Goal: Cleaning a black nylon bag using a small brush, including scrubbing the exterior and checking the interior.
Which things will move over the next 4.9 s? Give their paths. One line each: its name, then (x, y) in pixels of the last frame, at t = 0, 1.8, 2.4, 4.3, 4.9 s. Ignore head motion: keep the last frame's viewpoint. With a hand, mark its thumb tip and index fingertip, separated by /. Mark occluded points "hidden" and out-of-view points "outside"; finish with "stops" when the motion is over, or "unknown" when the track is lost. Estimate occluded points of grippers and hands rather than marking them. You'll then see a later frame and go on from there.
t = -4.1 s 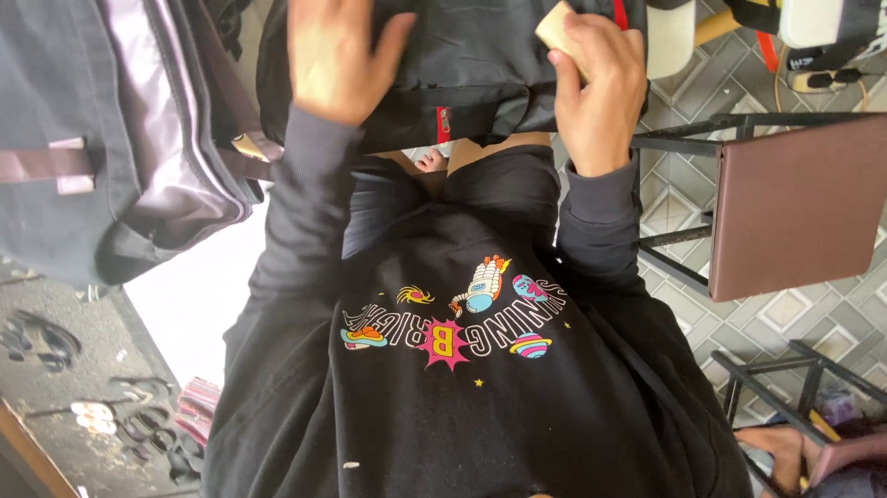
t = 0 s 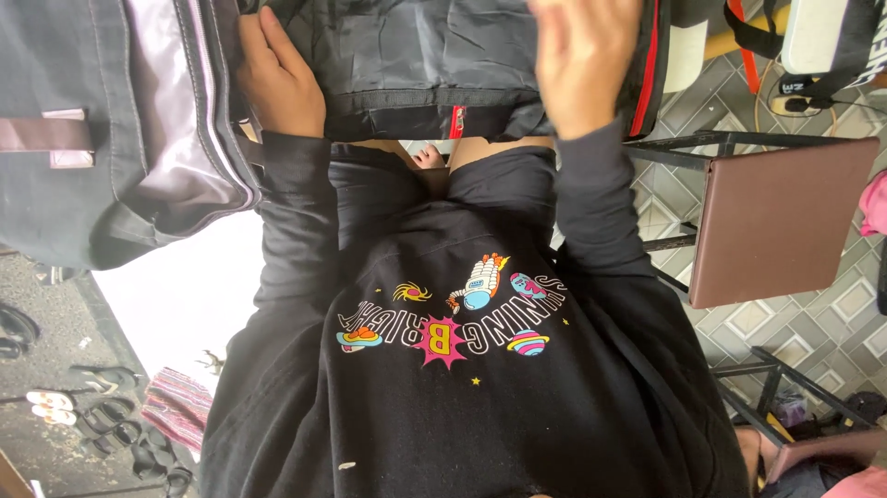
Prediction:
black nylon bag with red zippers: (450, 58) (450, 92) (417, 98) (490, 79) (466, 80)
small wooden scrub brush: hidden hidden (441, 78) hidden (658, 153)
left hand: (267, 21)/(278, 42) (368, 147)/(364, 153) (353, 144)/(354, 127) (314, 152)/(317, 137) (314, 176)/(310, 148)
right hand: outside/(544, 13) (536, 51)/(534, 69) (454, 90)/(440, 70) unknown

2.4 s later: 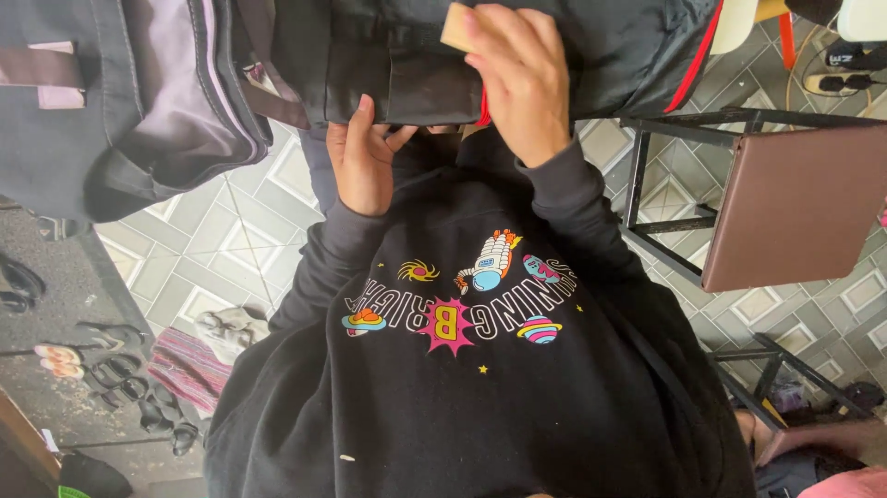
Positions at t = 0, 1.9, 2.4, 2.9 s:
black nylon bag with red zippers: (437, 53) (517, 36) (490, 35) (500, 46)
small wooden scrub brush: (466, 29) hidden (695, 124) hidden
left hand: (366, 102)/(367, 83) (323, 110)/(327, 94) (323, 136)/(320, 105) (309, 142)/(335, 124)

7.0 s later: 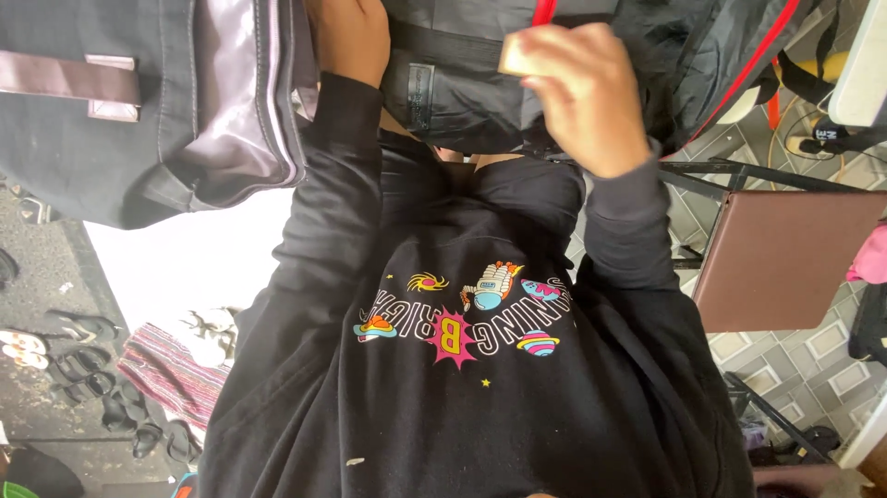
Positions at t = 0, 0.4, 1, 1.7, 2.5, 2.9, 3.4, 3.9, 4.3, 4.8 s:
black nylon bag with red zippers: hidden (557, 78) (527, 75) (545, 77) (570, 80) (577, 81) (569, 86) (576, 78) (568, 34) (563, 32)
small wooden scrub brush: (521, 55) (452, 53) (603, 53) (603, 53) (423, 46) (426, 70) (409, 69) (405, 41) (407, 38) (416, 68)
right hand: (527, 69)/(510, 59) (461, 63)/(445, 44) (629, 75)/(592, 80) (612, 66)/(608, 38) (431, 53)/(420, 24) (432, 79)/(423, 43) (424, 78)/(410, 50) (420, 53)/(405, 31) (409, 61)/(397, 28) (417, 91)/(406, 65)

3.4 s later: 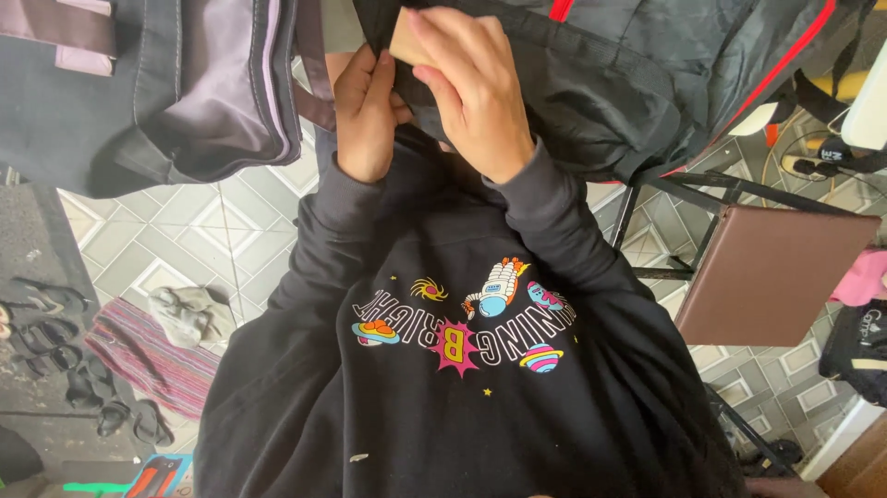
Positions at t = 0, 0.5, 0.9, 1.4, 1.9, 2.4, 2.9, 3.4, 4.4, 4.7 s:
black nylon bag with red zippers: (582, 76) (590, 68) (582, 24) (576, 21) (571, 29) (563, 27) (555, 22) (561, 30) stops
small wooden scrub brush: (413, 40) (410, 8) (413, 3) (420, 40) (431, 60) (437, 77) (506, 37) (469, 70) (511, 90) (492, 134)
left hand: (388, 53)/(396, 77) (385, 44)/(396, 70) (384, 52)/(381, 44) (388, 44)/(397, 32) (381, 33)/(382, 23) (372, 25)/(387, 25) (341, 18)/(359, 15) (405, 80)/(415, 71) (417, 79)/(438, 62) (456, 100)/(468, 89)
right hand: (428, 52)/(415, 17) (427, 23)/outside (413, 30)/outside (420, 66)/(410, 36) (431, 82)/(419, 54) (439, 97)/(431, 72) (499, 59)/(496, 32) (470, 87)/(461, 63) (507, 112)/(507, 88) (501, 129)/(499, 106)

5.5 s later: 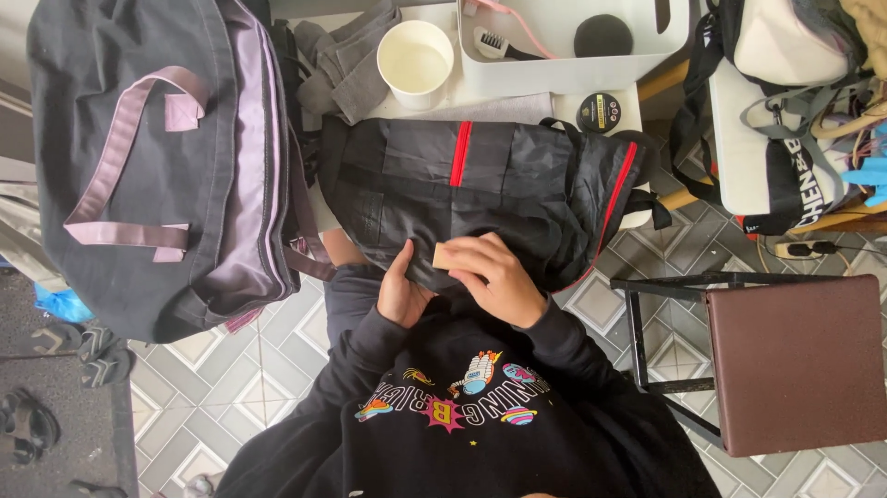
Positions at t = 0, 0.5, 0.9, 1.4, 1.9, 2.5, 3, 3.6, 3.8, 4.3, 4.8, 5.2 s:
black nylon bag with red zippers: (478, 198) (480, 197) (475, 198) (476, 195) (476, 196) (485, 184) (466, 175) (465, 177) (462, 177) (457, 178) (455, 175) (447, 178)
small wooden scrub brush: (446, 257) (460, 260) (478, 242) (481, 250) (556, 215) (609, 174) (606, 133) (588, 181) (595, 183) (583, 186) (595, 184) (607, 183)
left hand: (409, 239)/(439, 238) (411, 239)/(438, 235) (408, 236)/(436, 230) (408, 226)/(438, 221) (434, 275)/(418, 301) (484, 175)/(480, 129) (562, 187)/(555, 125) (562, 198)/(552, 129) (563, 197)/(553, 129) (560, 199)/(551, 129) (536, 162)/(549, 125) (524, 157)/(535, 132)
right hand: (452, 258)/(443, 244) (466, 263)/(461, 243) (474, 259)/(471, 239) (482, 261)/(484, 242) (546, 219)/(555, 203) (594, 183)/(606, 162) (601, 144)/(601, 131) (584, 191)/(586, 177) (594, 189)/(595, 175) (585, 197)/(582, 184) unknown

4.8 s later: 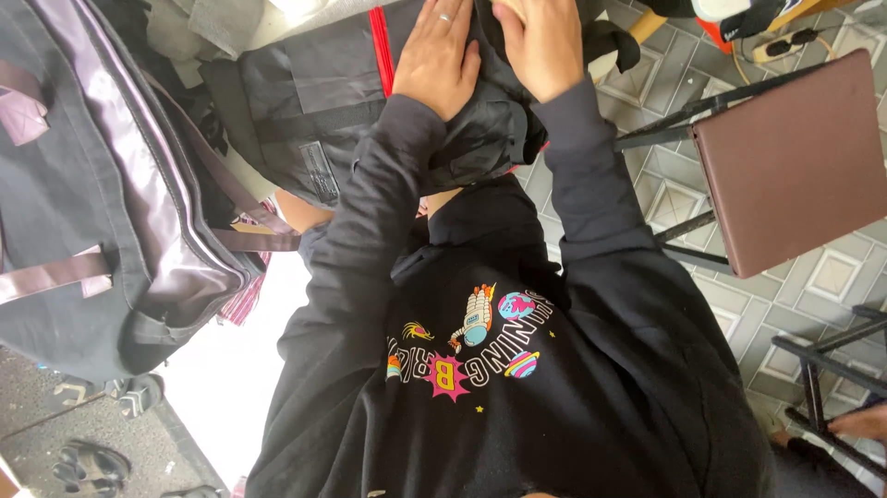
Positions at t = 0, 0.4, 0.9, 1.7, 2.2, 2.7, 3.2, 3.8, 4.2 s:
black nylon bag with red zippers: (388, 90) (379, 96) (397, 99) (389, 103) (369, 107) (393, 100) (400, 97) (435, 85) (406, 100)
small wooden scrub brush: (547, 44) (560, 36) (433, 23) (467, 53) (375, 101) (541, 102) (546, 40) (568, 106) (551, 102)
left hand: (474, 42)/outside (457, 39)/(461, 2) (355, 90)/(327, 39) (333, 81)/(315, 39) (295, 76)/(292, 39) (315, 75)/(315, 47) (512, 39)/(508, 29) (430, 64)/(417, 36) (363, 96)/(330, 33)

